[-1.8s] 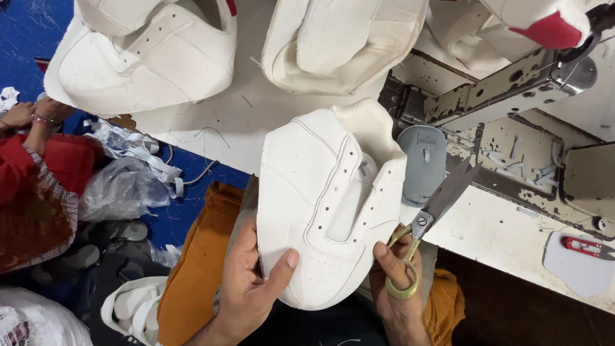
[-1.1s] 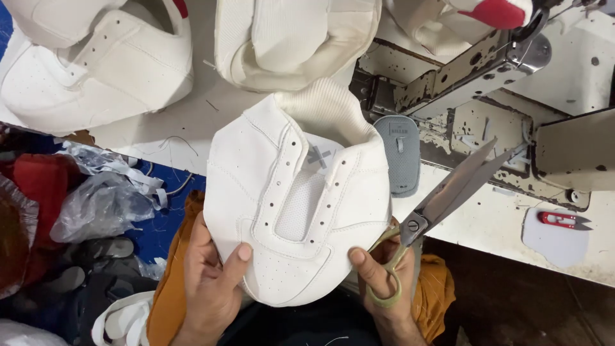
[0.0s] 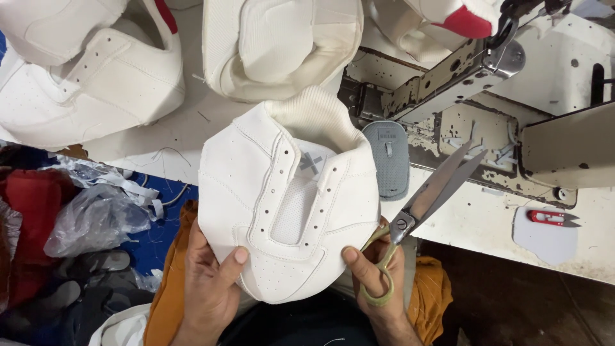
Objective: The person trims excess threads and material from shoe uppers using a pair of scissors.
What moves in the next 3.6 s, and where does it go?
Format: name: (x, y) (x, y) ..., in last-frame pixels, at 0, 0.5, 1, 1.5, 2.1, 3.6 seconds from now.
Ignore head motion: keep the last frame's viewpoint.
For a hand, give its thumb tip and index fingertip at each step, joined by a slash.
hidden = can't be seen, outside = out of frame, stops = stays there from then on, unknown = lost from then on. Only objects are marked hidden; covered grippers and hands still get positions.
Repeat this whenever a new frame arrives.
large brass-handled scissors: (402, 224) (380, 233) (369, 218) (368, 225) (337, 220) (345, 231)
white shoe upper with red heel tab: (288, 197) (289, 195) (276, 191) (284, 200) (54, 314) hidden
white shoe upper with red heel tab: (91, 88) (91, 88) (91, 88) (91, 88) (91, 88) (221, 193)
white shoe upper with red heel tab: (58, 27) (58, 27) (58, 27) (58, 27) hidden (156, 105)
left hand: (243, 249)/(229, 213) (240, 255)/(236, 232) (279, 259)/(282, 234) (236, 208)/(222, 195) (2, 336)/(13, 330) (246, 223)/(213, 179)
right hand: (347, 251)/(353, 217) (351, 250)/(361, 238) (333, 247)/(346, 237) (345, 244)/(386, 220) (319, 247)/(328, 240) (330, 258)/(334, 237)

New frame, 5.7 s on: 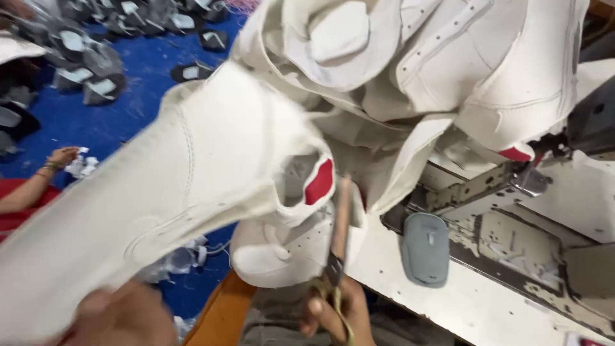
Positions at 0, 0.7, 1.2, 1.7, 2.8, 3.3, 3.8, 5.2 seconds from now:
large brass-handled scissors: (333, 269) (362, 307) (334, 312) (347, 336) (377, 302) (358, 295) (326, 280) (341, 296)
white shoe upper with red heel tab: (163, 187) (323, 210) (327, 212) (313, 211) (328, 180) (318, 199) (315, 193) (312, 200)
left hand: (197, 338)/(192, 324) (276, 279)/(253, 258) (277, 232)/(271, 234) (264, 269)/(262, 260) (313, 267)/(314, 249) (276, 223)/(290, 203) (280, 207)/(276, 206) (113, 237)/(111, 217)
right hand: (314, 297)/(310, 300) (348, 336)/(349, 332) (366, 336)/(335, 340) outside/(338, 345) (375, 339)/(367, 334) (371, 331)/(361, 332) (358, 306)/(337, 322) (356, 326)/(350, 336)

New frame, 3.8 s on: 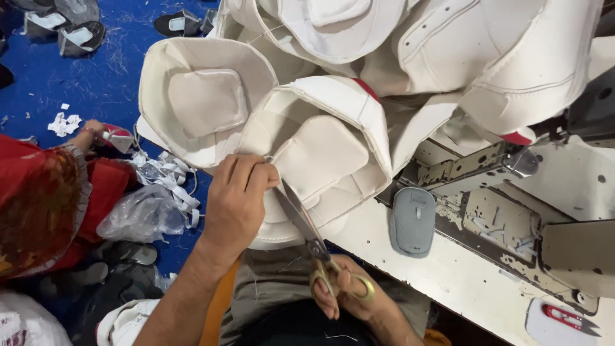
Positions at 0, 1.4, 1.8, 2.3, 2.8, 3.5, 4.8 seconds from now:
large brass-handled scissors: (318, 250) (332, 265) (330, 262) (327, 276) (360, 296) (369, 274) (353, 273)
white shoe upper with red heel tab: (312, 161) (309, 169) (313, 166) (316, 164) (309, 163) (308, 160) (292, 167)
left hand: (276, 176)/(272, 175) (98, 197)/(94, 176) (275, 177)/(268, 157) (295, 181)/(292, 155) (265, 221)/(261, 197) (301, 230)/(299, 188) (240, 213)/(253, 194)
right hand: (348, 277)/(326, 289) (344, 294)/(337, 301) (336, 293)/(332, 298) (336, 299)/(329, 309) (351, 325)/(349, 321) (348, 288)/(350, 293) (354, 313)/(347, 301)

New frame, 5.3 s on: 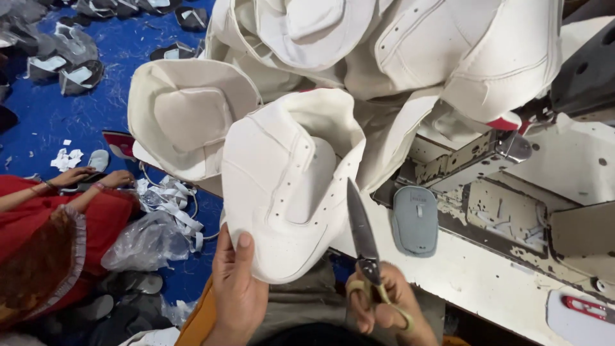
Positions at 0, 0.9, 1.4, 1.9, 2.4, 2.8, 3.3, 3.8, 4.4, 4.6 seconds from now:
large brass-handled scissors: (368, 267) (334, 266) (329, 306) (340, 296) (354, 310) (343, 281) (323, 273) (319, 284) (281, 159) (319, 221)
white shoe upper with red heel tab: (291, 183) (302, 182) (301, 179) (301, 179) (300, 190) (41, 243) hidden hidden hidden hidden
white shoe upper with red heel tab: (190, 117) (190, 117) (190, 117) (190, 117) (190, 117) (190, 117) (190, 117) (180, 117) (184, 186) (120, 178)
left hand: (243, 238)/(248, 213) (245, 233)/(254, 214) (244, 231)/(254, 210) (243, 232)/(254, 213) (271, 251)/(261, 221) (132, 290)/(101, 270) (63, 332)/(80, 319) (189, 168)/(176, 164) (174, 238)/(150, 233) (228, 322)/(222, 307)
right hand: (379, 298)/(366, 294) (340, 295)/(344, 305) (341, 339)/(337, 343) (388, 312)/(343, 332) (362, 345)/(341, 310) (328, 320)/(336, 309) (313, 300)/(318, 304) (313, 318)/(318, 312) (286, 182)/(292, 206) (307, 257)/(311, 262)

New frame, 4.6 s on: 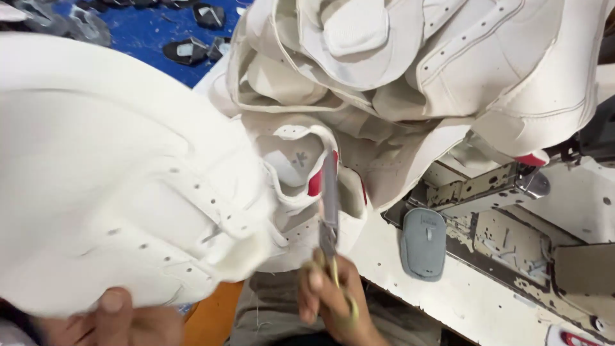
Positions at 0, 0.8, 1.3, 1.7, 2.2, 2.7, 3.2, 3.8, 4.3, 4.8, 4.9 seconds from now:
large brass-handled scissors: (329, 238) (346, 315) (344, 317) (340, 306) (318, 299) (308, 285) outside (346, 319) (338, 311) (349, 315) (343, 313)
white shoe upper with red heel tab: (135, 183) (294, 200) (295, 195) (296, 195) (293, 203) (289, 225) (308, 214) (314, 211) (313, 208) (311, 212) (309, 214)
left hand: (228, 338)/(222, 321) (280, 241)/(262, 213) (311, 228)/(309, 223) (304, 234)/(307, 224) (263, 192)/(260, 188) (236, 180)/(215, 162) (241, 225)/(225, 223) (311, 232)/(310, 224) (306, 225)/(306, 225) (296, 213)/(317, 204) (301, 213)/(313, 208)
right hand: (315, 275)/(318, 279) outside/(337, 341) outside outside (349, 337)/(321, 338) (324, 325)/(313, 329) outside outside outside outside/(342, 344) outside

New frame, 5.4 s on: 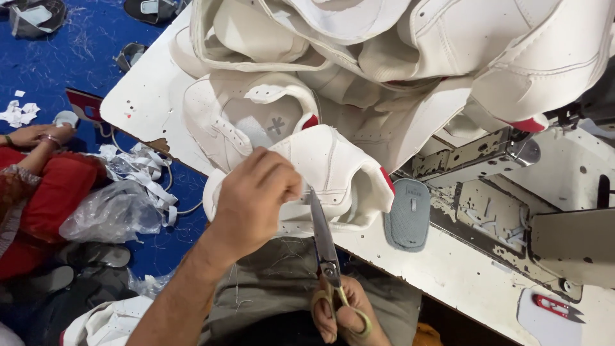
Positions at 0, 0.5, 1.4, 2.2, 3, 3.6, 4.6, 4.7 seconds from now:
large brass-handled scissors: (330, 271) (344, 274) (329, 279) (329, 272) (343, 286) (350, 287) (348, 272) (346, 261)
white shoe upper with red heel tab: (306, 183) (304, 184) (306, 181) (307, 182) (307, 182) (312, 186) (310, 157) (311, 155)
left hand: (286, 189)/(288, 191) (297, 184)/(307, 180) (296, 193)/(298, 182) (303, 195)/(300, 191) (309, 211)/(304, 203) (305, 217)/(298, 208) (285, 222)/(289, 218) (291, 229)/(289, 222)
right hand: (350, 313)/(328, 308) (357, 314)/(337, 309) (354, 325)/(322, 314) (351, 312)/(325, 309) (372, 323)/(340, 315) (356, 324)/(344, 316) (320, 292)/(328, 297) (319, 287)/(325, 291)

